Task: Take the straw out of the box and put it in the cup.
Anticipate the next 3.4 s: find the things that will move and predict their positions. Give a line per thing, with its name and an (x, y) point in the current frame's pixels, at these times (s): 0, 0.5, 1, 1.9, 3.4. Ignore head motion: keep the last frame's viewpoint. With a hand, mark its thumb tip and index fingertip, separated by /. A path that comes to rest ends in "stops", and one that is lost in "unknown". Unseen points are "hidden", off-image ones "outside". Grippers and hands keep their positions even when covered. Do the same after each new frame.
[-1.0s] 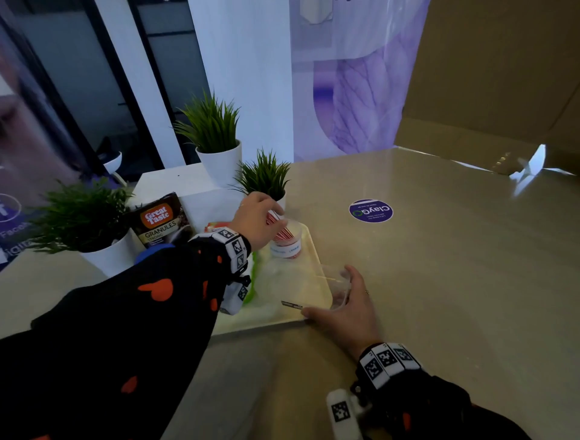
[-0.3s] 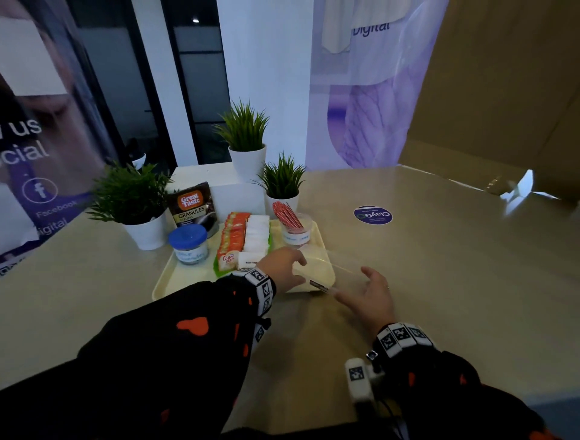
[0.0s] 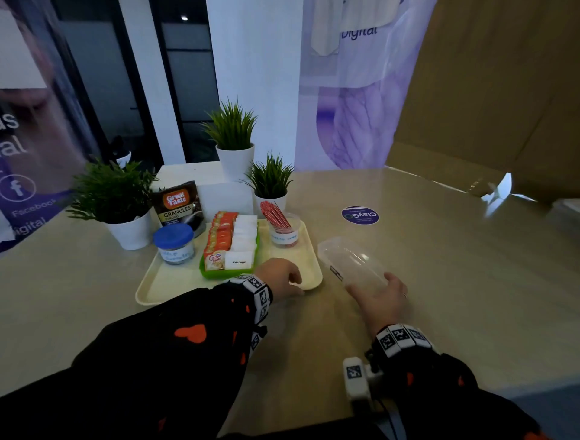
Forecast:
clear plastic box: (353, 265) (352, 247) (342, 238) (321, 216) (314, 207)
right hand: (348, 286)/(385, 275) (351, 270)/(370, 263) (352, 261)/(361, 251) (331, 233)/(334, 226) (326, 248)/(338, 237)

